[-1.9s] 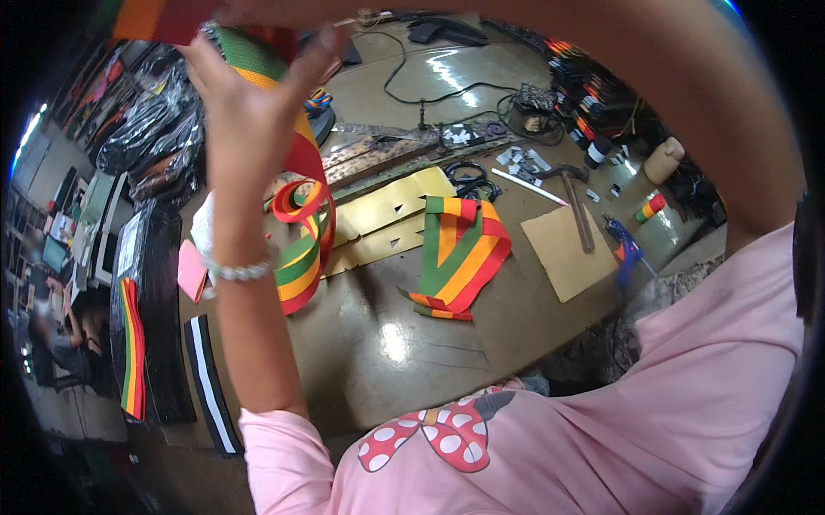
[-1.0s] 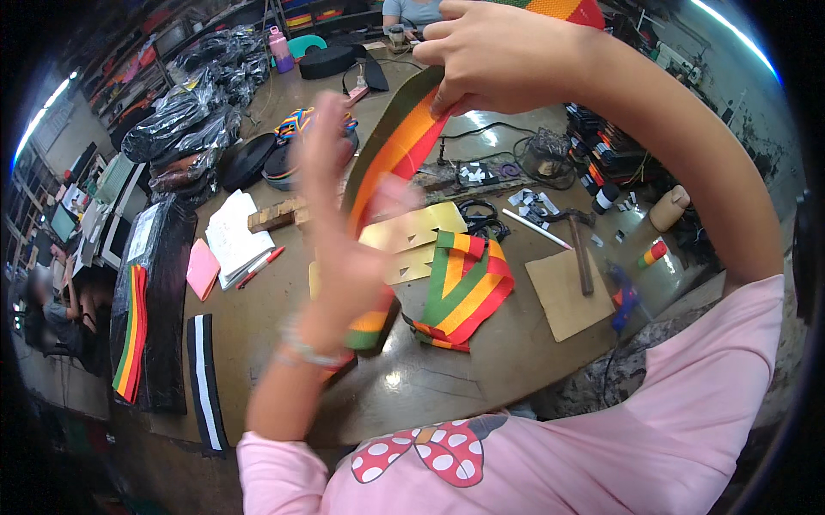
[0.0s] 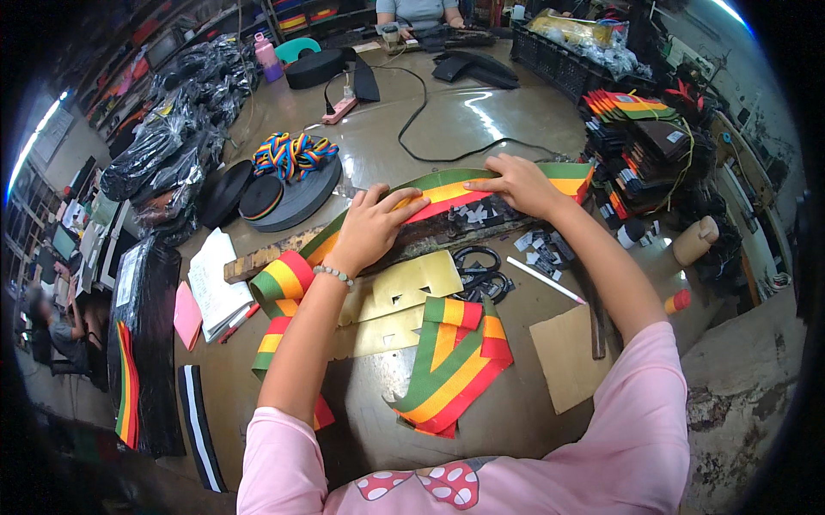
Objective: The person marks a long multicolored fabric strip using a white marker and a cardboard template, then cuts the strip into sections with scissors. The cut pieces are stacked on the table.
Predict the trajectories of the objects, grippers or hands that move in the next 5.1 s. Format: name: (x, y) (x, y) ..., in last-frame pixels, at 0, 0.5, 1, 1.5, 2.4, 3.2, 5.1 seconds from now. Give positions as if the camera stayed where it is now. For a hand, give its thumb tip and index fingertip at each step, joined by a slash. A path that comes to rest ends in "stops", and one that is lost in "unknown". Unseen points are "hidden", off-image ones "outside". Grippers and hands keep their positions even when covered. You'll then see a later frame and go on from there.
long green, yellow and red striped strip: (329, 238) (329, 243) (328, 244) (326, 242) (322, 245) (297, 265) (252, 264)
short green, yellow and red strip piece: hidden hidden hidden hidden hidden (554, 207) (475, 343)
left hand: (396, 220)/(426, 198) (395, 222)/(424, 201) (394, 224)/(424, 205) (390, 226)/(423, 207) (392, 234)/(423, 213) (394, 245)/(405, 221) (223, 321)/(214, 297)
right hand: (498, 187)/(463, 185) (494, 189)/(458, 187) (489, 196)/(459, 192) (492, 196)/(461, 193) (501, 203)/(465, 199) (509, 218)/(478, 216) unknown

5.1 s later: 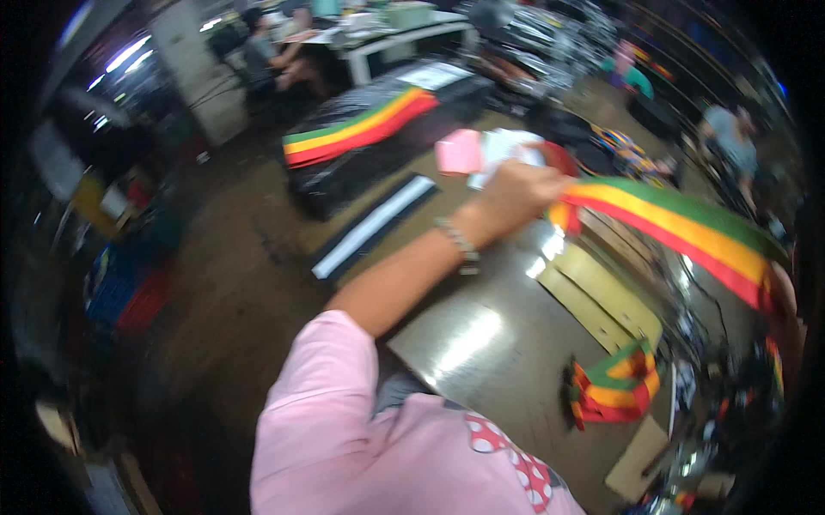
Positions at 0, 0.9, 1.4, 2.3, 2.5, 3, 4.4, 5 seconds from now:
long green, yellow and red striped strip: (619, 206) (615, 228) (607, 235) (605, 237) (604, 236) (603, 235) (569, 202) (569, 203)
left hand: (544, 201)/(563, 184) (663, 276)/(686, 281) (651, 282)/(673, 287) (649, 284)/(673, 291) (647, 284)/(672, 291) (649, 281)/(670, 290) (638, 293)/(666, 299) (638, 291)/(668, 296)

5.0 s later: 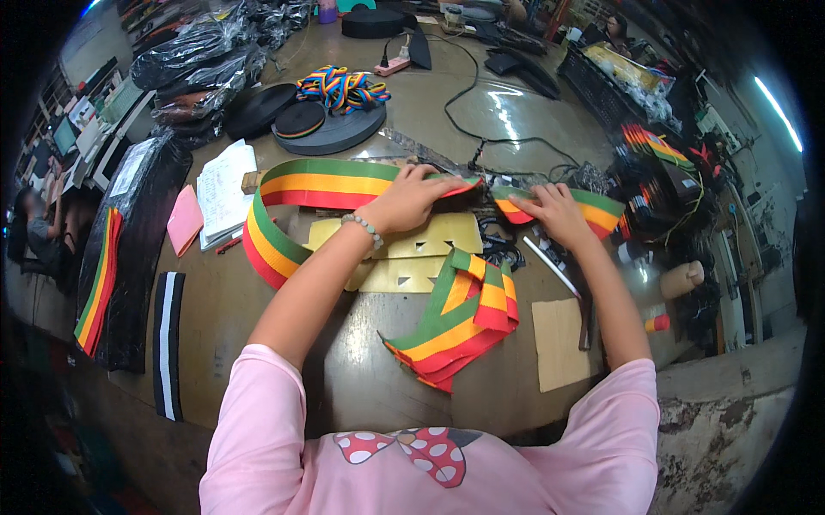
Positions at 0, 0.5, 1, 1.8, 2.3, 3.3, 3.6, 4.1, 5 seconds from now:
long green, yellow and red striped strip: (290, 184) (268, 237) (388, 244) (464, 157) (460, 162) (453, 171) (454, 172) (443, 180) (353, 189)
short green, yellow and red strip piece: (574, 210) (490, 297) (496, 300) stops
left hand: (426, 201)/(464, 180) (413, 168)/(396, 122) (521, 202)/(459, 71) (427, 170)/(467, 159) (425, 177)/(466, 167) (431, 184)/(464, 176) (427, 186)/(464, 167) (421, 196)/(453, 170) (408, 199)/(429, 171)
right hand: (539, 211)/(511, 196) (450, 370)/(406, 327) (381, 197)/(358, 166) (522, 171)/(498, 158) (523, 179)/(497, 165) (522, 183)/(496, 172) (521, 188)/(496, 174) (524, 195)/(500, 183) (545, 211)/(522, 196)

